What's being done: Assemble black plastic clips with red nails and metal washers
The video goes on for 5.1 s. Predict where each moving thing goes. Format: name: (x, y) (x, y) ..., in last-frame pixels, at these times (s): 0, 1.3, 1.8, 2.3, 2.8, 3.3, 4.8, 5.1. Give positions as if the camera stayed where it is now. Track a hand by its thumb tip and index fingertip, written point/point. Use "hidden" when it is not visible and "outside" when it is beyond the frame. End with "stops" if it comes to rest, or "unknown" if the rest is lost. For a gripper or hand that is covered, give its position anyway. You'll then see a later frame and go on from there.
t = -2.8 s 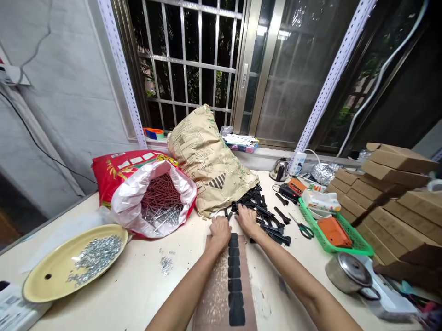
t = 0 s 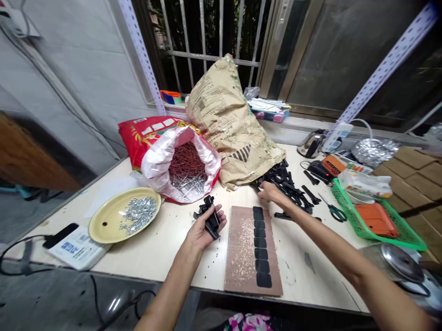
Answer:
bunch of black plastic clips: (209, 217) (171, 222) (203, 217) (181, 222) (176, 216) (197, 218) (178, 219) (174, 213)
left hand: (215, 207)/(219, 206) (186, 214)/(184, 213) (216, 212)/(217, 210) (193, 218)/(192, 216) (189, 215)/(186, 210) (209, 220)/(210, 215) (194, 215)/(192, 212) (187, 211)/(189, 208)
right hand: (261, 195)/(258, 188) (212, 189)/(210, 189) (254, 190)/(254, 194) (195, 189)/(194, 192) (195, 181)/(196, 182) (207, 183)/(207, 167) (198, 179)/(196, 183) (195, 167)/(193, 168)

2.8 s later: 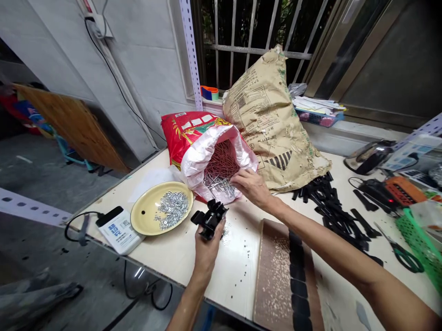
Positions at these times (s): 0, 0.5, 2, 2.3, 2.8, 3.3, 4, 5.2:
bunch of black plastic clips: (210, 219) (233, 227) (214, 224) (210, 216) (225, 213) (226, 216) (204, 223) (211, 220)
left hand: (224, 221)/(219, 214) (248, 233)/(246, 225) (231, 224)/(227, 218) (224, 218)/(224, 212) (238, 221)/(233, 214) (241, 224)/(237, 215) (218, 226)/(216, 220) (222, 227)/(217, 227)
right hand: (233, 184)/(232, 184) (258, 195)/(258, 176) (231, 180)/(228, 184) (234, 169)/(230, 169) (257, 207)/(248, 202) (244, 212)/(233, 194) (217, 180)/(217, 182) (225, 180)/(223, 181)

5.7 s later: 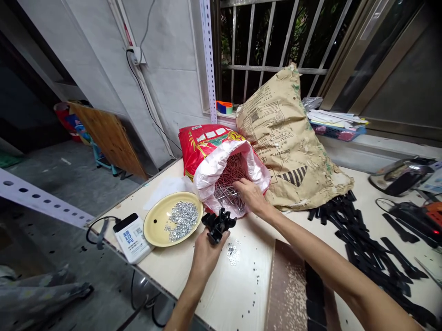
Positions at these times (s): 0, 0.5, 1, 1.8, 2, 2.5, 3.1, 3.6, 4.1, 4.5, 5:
bunch of black plastic clips: (218, 225) (237, 231) (242, 231) (230, 218) (229, 217) (237, 214) (241, 215) (260, 215) (280, 208) (289, 219) (286, 213)
left hand: (228, 230)/(223, 229) (230, 241)/(237, 231) (234, 239)/(243, 225) (239, 225)/(237, 225) (237, 223)/(234, 222) (245, 222)/(240, 220) (253, 225)/(249, 220) (272, 216)/(267, 217) (284, 216)/(273, 218) (299, 224)/(289, 219) (293, 217)/(283, 205)
right hand: (239, 188)/(234, 187) (258, 208)/(249, 207) (241, 219)/(232, 213) (230, 188)/(227, 189) (233, 184)/(226, 172) (251, 202)/(253, 190) (250, 213)/(248, 203) (269, 211)/(254, 210) (287, 203)/(277, 198) (297, 206)/(282, 197) (309, 215)/(298, 197)

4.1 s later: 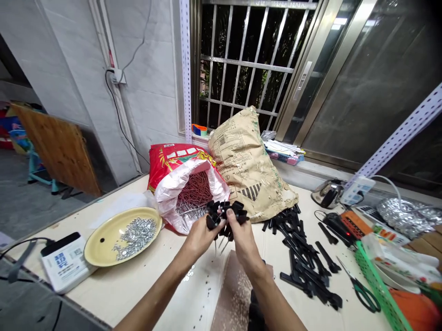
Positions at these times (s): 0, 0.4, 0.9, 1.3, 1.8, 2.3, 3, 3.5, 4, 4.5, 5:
bunch of black plastic clips: (227, 218) (231, 225) (228, 220) (205, 209) (244, 229) (260, 237) (265, 241) (260, 242) stops
black plastic clip with nail: hidden hidden hidden hidden hidden hidden hidden hidden (280, 291) (268, 291) (259, 291)
left hand: (228, 224)/(222, 227) (237, 229)/(234, 227) (233, 223)/(230, 215) (222, 212)/(219, 215) (256, 244)/(251, 234) (253, 243)/(261, 236) (269, 246)/(273, 224) (295, 304)/(326, 298) unknown
right hand: (230, 212)/(226, 210) (236, 213)/(229, 208) (242, 220)/(241, 208) (258, 222)/(257, 219) (257, 210)/(241, 216) (288, 256)/(287, 241) (281, 232)/(280, 216) (288, 260)/(279, 263) (276, 286)/(270, 276) (259, 283)/(254, 273) (246, 285)/(240, 280)

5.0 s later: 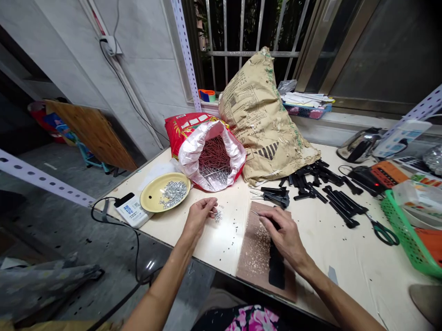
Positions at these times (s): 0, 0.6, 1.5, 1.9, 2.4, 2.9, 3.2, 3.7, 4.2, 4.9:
black plastic clip with nail: (275, 223) (278, 225) (279, 232) (279, 230) (279, 235) (283, 234) (298, 234) (303, 233) (304, 232) (328, 255)
left hand: (218, 201)/(217, 203) (245, 212)/(244, 211) (252, 214)/(252, 214) (253, 214)/(253, 215) (257, 215)/(257, 217) (260, 217)/(257, 218) (269, 220)/(267, 215) (266, 233)/(265, 217) unknown
right hand: (263, 220)/(258, 217) (257, 217)/(253, 215) (262, 220)/(260, 219) (264, 221)/(261, 220) (266, 223)/(262, 221) (268, 225)/(263, 222) (285, 224)/(280, 223) (292, 236)/(288, 240) (297, 222)/(292, 225) (317, 241)/(314, 242)

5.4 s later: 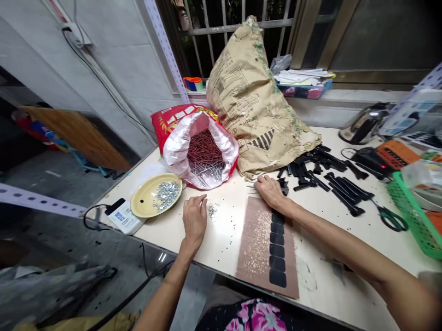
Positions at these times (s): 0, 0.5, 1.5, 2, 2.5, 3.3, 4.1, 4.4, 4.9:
black plastic clip with nail: hidden (276, 194) (285, 215) (297, 226) (313, 236) (317, 217) (322, 230) (323, 234) (324, 235)
right hand: (257, 186)/(257, 188) (271, 193)/(265, 188) (258, 208)/(255, 208) (272, 217)/(269, 219) (289, 226)/(285, 227) (294, 218)/(293, 220) (304, 220)/(298, 216) (300, 221)/(294, 218) (297, 222)/(293, 221)

